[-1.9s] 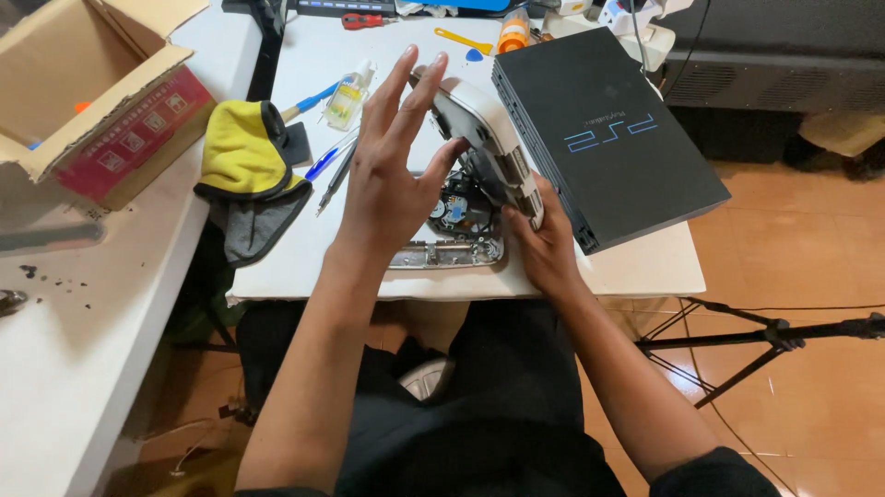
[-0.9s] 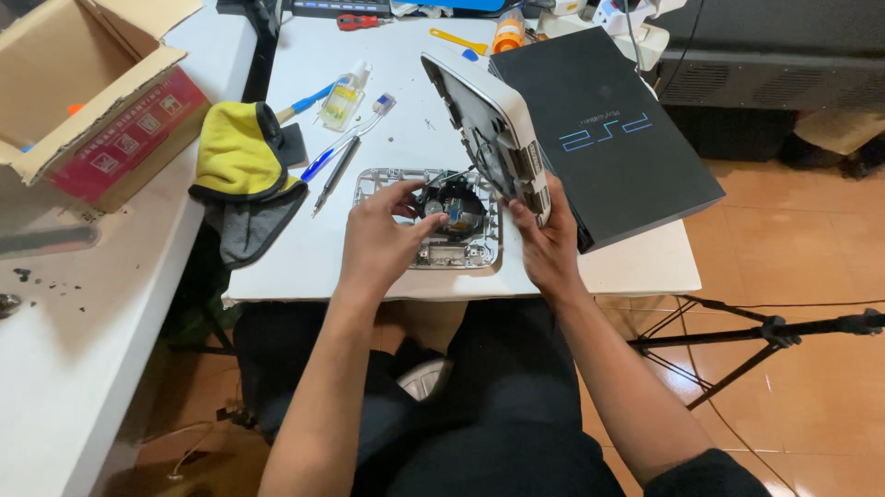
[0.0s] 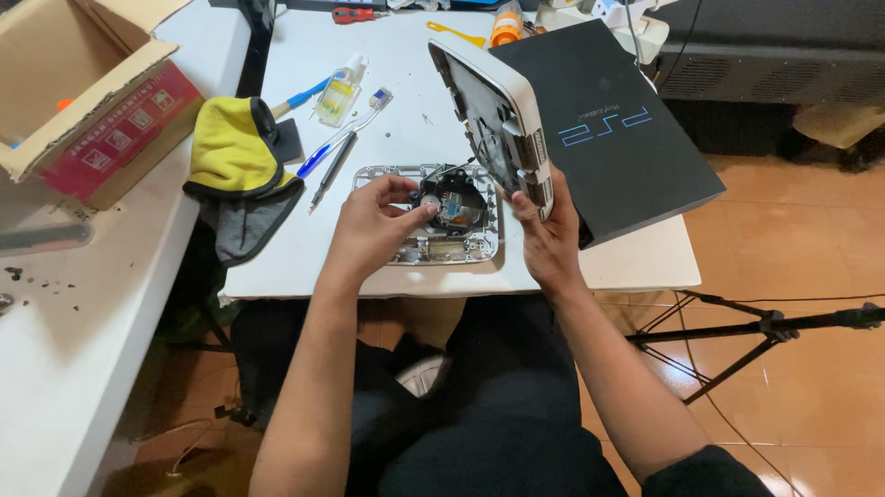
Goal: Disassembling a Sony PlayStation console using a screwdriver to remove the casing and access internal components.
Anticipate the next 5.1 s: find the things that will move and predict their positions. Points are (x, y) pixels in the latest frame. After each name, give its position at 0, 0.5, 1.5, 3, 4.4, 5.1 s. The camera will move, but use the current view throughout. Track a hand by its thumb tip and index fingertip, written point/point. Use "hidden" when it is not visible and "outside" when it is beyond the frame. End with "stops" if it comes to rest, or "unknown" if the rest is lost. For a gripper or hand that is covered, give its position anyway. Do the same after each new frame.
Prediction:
white console base with motherboard: (494, 121) (491, 127) (494, 122) (451, 149) (458, 145) (443, 150)
left hand: (435, 213)/(418, 188) (423, 218)/(421, 189) (430, 215)/(420, 176) (428, 183)/(418, 191) (425, 180)/(420, 185) (438, 183)/(422, 189)
right hand: (519, 189)/(527, 151) (517, 189)/(528, 153) (518, 190)/(529, 152) (488, 207)/(497, 169) (491, 203)/(503, 162) (485, 209)/(492, 170)

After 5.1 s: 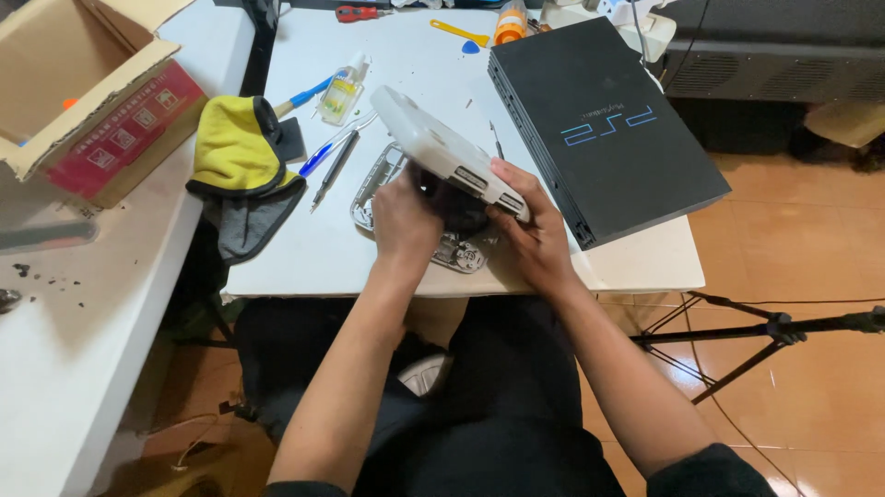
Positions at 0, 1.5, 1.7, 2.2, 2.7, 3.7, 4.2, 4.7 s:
white console base with motherboard: (445, 149) (505, 134) (504, 136) (466, 165) (445, 186) (397, 265) (422, 241) (422, 246)
white console top cover: (422, 208) (432, 209) (423, 200) (382, 162) (419, 148) stops
grey metal shield plate: hidden (494, 135) (494, 136) (457, 166) (438, 184) (394, 256) (422, 232) (425, 236)
black optical drive assembly: (454, 203) (440, 209) (428, 200) (398, 187) (408, 174) (438, 140) stops
left hand: (441, 181)/(424, 187) (448, 282)/(426, 179) (448, 257)/(414, 192) (416, 219)/(391, 157) (394, 188)/(382, 162) (364, 220)/(380, 202) (402, 194)/(406, 181) (407, 217)/(407, 198)
right hand: (486, 208)/(494, 169) (552, 194)/(549, 172) (557, 188)/(545, 162) (532, 183)/(518, 166) (466, 242)/(491, 177) (485, 239)/(459, 207) (473, 228)/(473, 204) (479, 227)/(480, 222)

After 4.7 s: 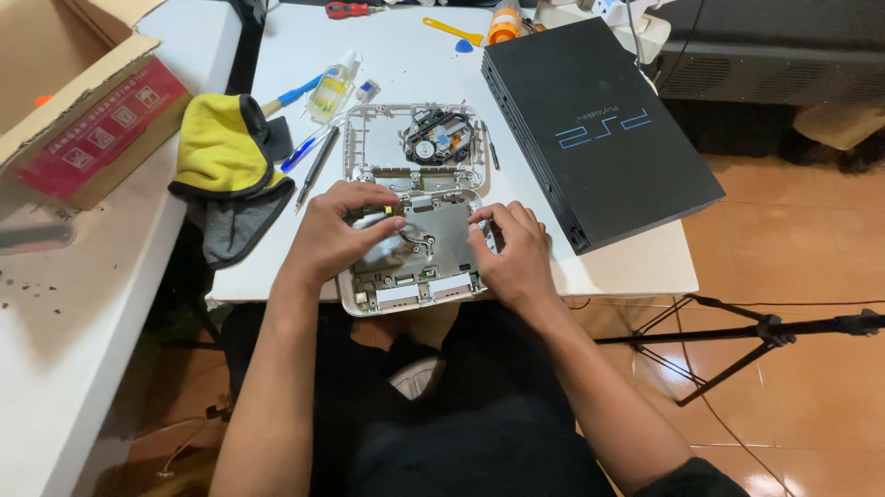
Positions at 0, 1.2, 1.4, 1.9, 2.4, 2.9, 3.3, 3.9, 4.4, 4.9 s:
grey metal shield plate: (418, 240) (415, 246) (413, 244) (414, 243) (423, 243) (427, 240) (430, 225) (410, 155) (403, 112) (408, 124)
left hand: (399, 221)/(399, 201) (357, 245)/(355, 251) (348, 247)/(346, 251) (352, 252)/(349, 247) (375, 254)/(366, 244) (382, 242)/(360, 222) (377, 225)/(362, 206) (332, 187)/(327, 175) (339, 125)/(329, 112) (354, 136)/(347, 119)
right hand: (472, 231)/(474, 226) (484, 225)/(472, 219) (484, 226)/(476, 216) (479, 234)/(473, 220) (478, 239)/(466, 208) (480, 237)/(472, 197) (484, 228)/(491, 184) (471, 240)/(458, 229) (463, 240)/(454, 239) (487, 231)/(473, 225)

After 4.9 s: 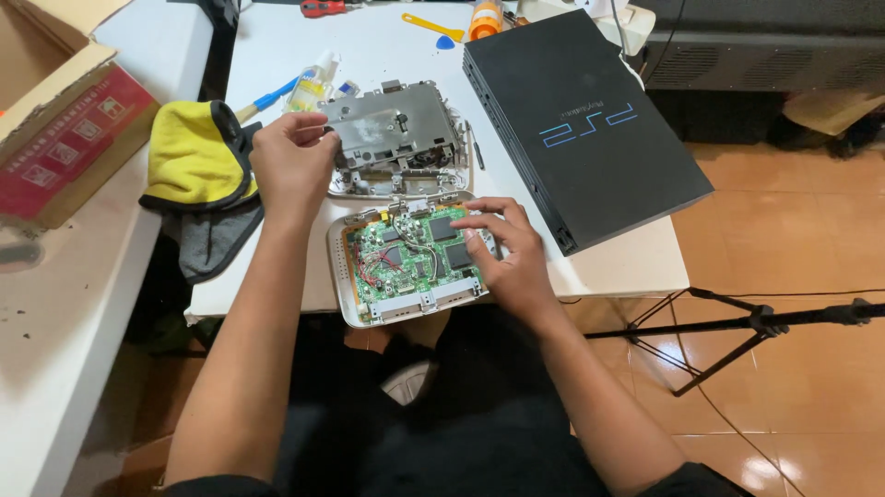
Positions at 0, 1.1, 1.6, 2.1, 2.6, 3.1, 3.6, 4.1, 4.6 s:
white console base with motherboard: (412, 262) (412, 262) (412, 262) (412, 262) (412, 262) (413, 238) (419, 234) stops
white console top cover: (401, 157) (390, 135) (514, 81) (566, 113) stops
grey metal shield plate: (387, 124) (381, 107) (507, 44) (563, 81) stops
left hand: (333, 139)/(325, 120) (337, 138)/(307, 122) (461, 61)/(427, 40) (515, 97)/(487, 96) (340, 222)/(329, 201) (353, 219)/(352, 192) (363, 202)/(359, 204) (358, 202)/(357, 209) (344, 191)/(357, 206)
right hand: (470, 234)/(455, 228) (440, 176)/(455, 137) (591, 140)/(590, 108) (620, 172)/(645, 138) (472, 321)/(479, 296) (436, 277)/(455, 264) (467, 222)/(449, 217) (445, 237)/(438, 232) (441, 244)/(430, 234)

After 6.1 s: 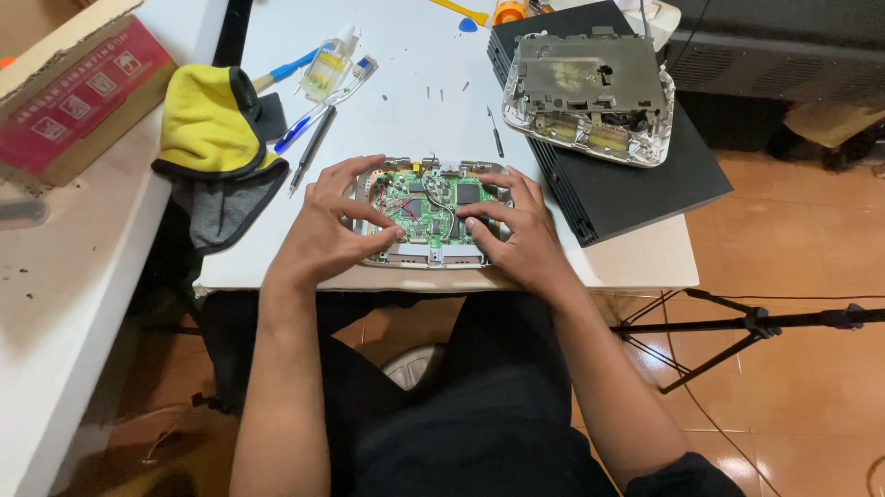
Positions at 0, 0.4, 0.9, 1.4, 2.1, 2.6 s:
white console base with motherboard: (433, 214) (431, 214) (431, 213) (416, 203) (428, 185) (431, 183)
left hand: (398, 233)/(396, 236) (380, 202)/(380, 195) (363, 201)/(380, 192) (347, 192)/(355, 186) (415, 241)/(399, 194) (412, 241)/(396, 192)
right hand: (470, 223)/(460, 214) (470, 223)/(458, 200) (475, 220)/(471, 193) (474, 221)/(465, 201) (472, 247)/(465, 236) (587, 139)/(587, 16)

